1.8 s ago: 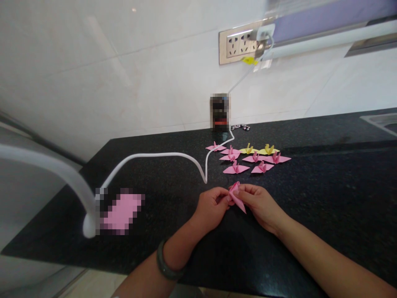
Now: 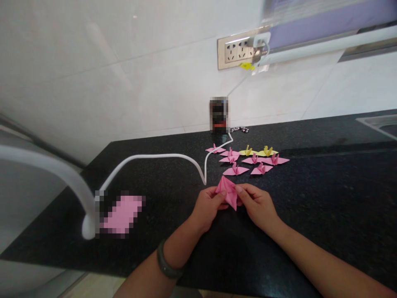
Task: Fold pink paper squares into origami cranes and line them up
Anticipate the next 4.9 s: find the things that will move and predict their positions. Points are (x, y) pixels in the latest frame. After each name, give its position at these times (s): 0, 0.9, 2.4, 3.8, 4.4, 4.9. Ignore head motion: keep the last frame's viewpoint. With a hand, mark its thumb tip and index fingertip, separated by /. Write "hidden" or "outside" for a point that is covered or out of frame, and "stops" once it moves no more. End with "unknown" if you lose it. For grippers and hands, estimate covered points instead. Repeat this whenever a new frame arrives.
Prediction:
partly folded pink origami paper: (228, 192) (231, 202) (233, 211) (225, 189) (231, 196) (231, 197)
left hand: (227, 191)/(231, 191) (228, 191)/(233, 195) (234, 200)/(232, 207) (225, 191)/(222, 183) (233, 196)/(234, 195) (232, 203)/(229, 185)

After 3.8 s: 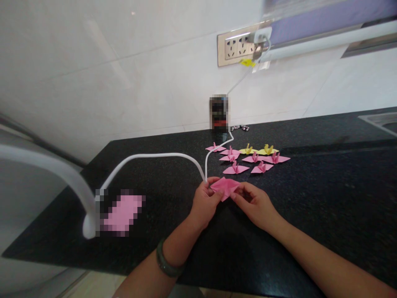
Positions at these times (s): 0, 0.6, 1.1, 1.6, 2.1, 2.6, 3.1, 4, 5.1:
partly folded pink origami paper: (225, 188) (231, 195) (231, 196) (231, 195) (231, 193) (231, 195) (230, 195) (229, 197) (227, 199)
left hand: (225, 190)/(222, 182) (233, 195)/(234, 194) (232, 202)/(229, 184) (229, 203)/(230, 185) (226, 200)/(228, 184) (228, 202)/(230, 186) (233, 198)/(231, 191) (233, 198)/(233, 196) (232, 196)/(233, 195)
right hand: (233, 195)/(231, 195) (235, 193)/(232, 192) (237, 191)/(234, 190) (240, 187)/(235, 192) (238, 188)/(234, 189) (242, 185)/(235, 189) (235, 189)/(231, 192) (233, 192)/(230, 192) (236, 189)/(230, 192)

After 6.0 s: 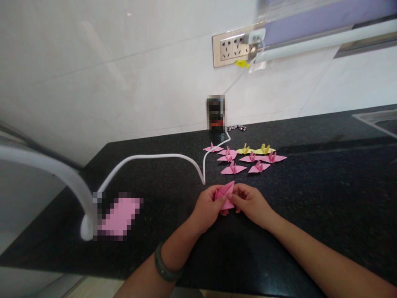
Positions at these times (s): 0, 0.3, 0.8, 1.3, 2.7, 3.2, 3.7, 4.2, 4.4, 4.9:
partly folded pink origami paper: (226, 195) (227, 196) (227, 197) (226, 198) (228, 207) (229, 208) (229, 205) (231, 196) (231, 197) (227, 199)
left hand: (228, 195)/(230, 190) (229, 195)/(230, 189) (224, 191)/(227, 190) (225, 190)/(227, 194) (229, 195)/(231, 200) (228, 196)/(230, 203) (231, 199)/(232, 195) (233, 202)/(229, 194) (232, 200)/(229, 197) (229, 197)/(227, 198)
right hand: (229, 195)/(230, 198) (230, 194)/(233, 199) (232, 193)/(231, 197) (230, 193)/(231, 199) (235, 190)/(232, 194) (237, 188)/(234, 196) (235, 189)/(234, 193) (240, 186)/(239, 189) (236, 188)/(235, 190) (233, 193)/(231, 195)

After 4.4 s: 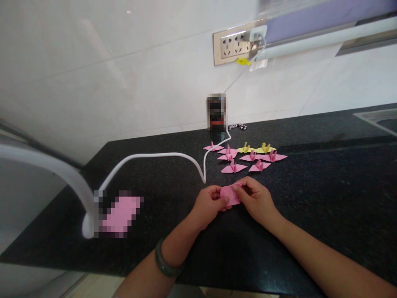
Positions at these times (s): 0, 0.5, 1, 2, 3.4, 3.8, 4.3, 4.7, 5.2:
left hand: (232, 198)/(229, 195) (229, 196)/(227, 197) (228, 194)/(228, 195) (230, 193)/(232, 189) (224, 191)/(226, 190) (226, 192)/(220, 180) (227, 193)/(228, 192) (220, 186)/(224, 195) (224, 188)/(226, 197)
right hand: (236, 187)/(235, 189) (233, 192)/(231, 194) (235, 192)/(231, 194) (234, 191)/(231, 188) (232, 192)/(226, 193) (230, 193)/(234, 199) (231, 193)/(235, 200) (229, 196)/(234, 203) (232, 195)/(231, 200)

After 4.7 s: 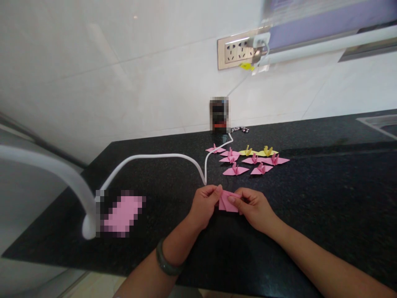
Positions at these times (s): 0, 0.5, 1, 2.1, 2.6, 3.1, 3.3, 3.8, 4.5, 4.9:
partly folded pink origami paper: (228, 200) (229, 197) (230, 201) (226, 189) (229, 190) (232, 189) (231, 196) (234, 192) (234, 198) (235, 200)
left hand: (222, 188)/(226, 197) (226, 190)/(228, 199) (236, 201)/(236, 201) (231, 194)/(234, 192) (234, 197)/(238, 195) (235, 197)/(239, 196) (235, 199)/(238, 195) (225, 190)/(235, 196) (228, 191)/(235, 200) (232, 195)/(236, 199)
right hand: (232, 198)/(236, 205) (234, 197)/(233, 202) (235, 196)/(232, 195) (237, 196)/(232, 181) (236, 197)/(232, 191) (235, 196)/(230, 196) (236, 198)/(227, 202) (236, 196)/(231, 193) (233, 200)/(227, 201) (237, 191)/(235, 187)

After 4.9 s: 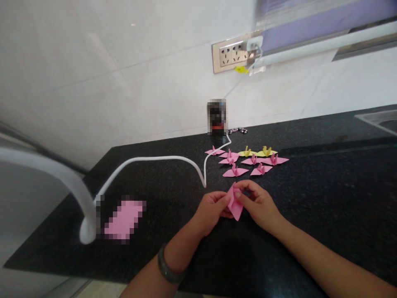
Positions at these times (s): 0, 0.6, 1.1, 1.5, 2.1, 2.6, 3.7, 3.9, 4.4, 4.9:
partly folded pink origami paper: (235, 202) (236, 207) (238, 210) (230, 198) (231, 203) (231, 203) (231, 205) (230, 206) (231, 209) (230, 210)
left hand: (231, 197)/(237, 201) (234, 198)/(235, 206) (235, 202)/(236, 209) (226, 194)/(228, 197) (230, 198)/(230, 199) (226, 198)/(225, 203) (229, 196)/(232, 199) stops
right hand: (237, 192)/(235, 188) (235, 194)/(233, 188) (237, 191)/(233, 196) (236, 192)/(235, 196) (234, 193)/(231, 199) (234, 201)/(236, 209) (232, 200)/(230, 200) (232, 199)/(231, 200) (230, 204)/(231, 206) (231, 201)/(231, 206)

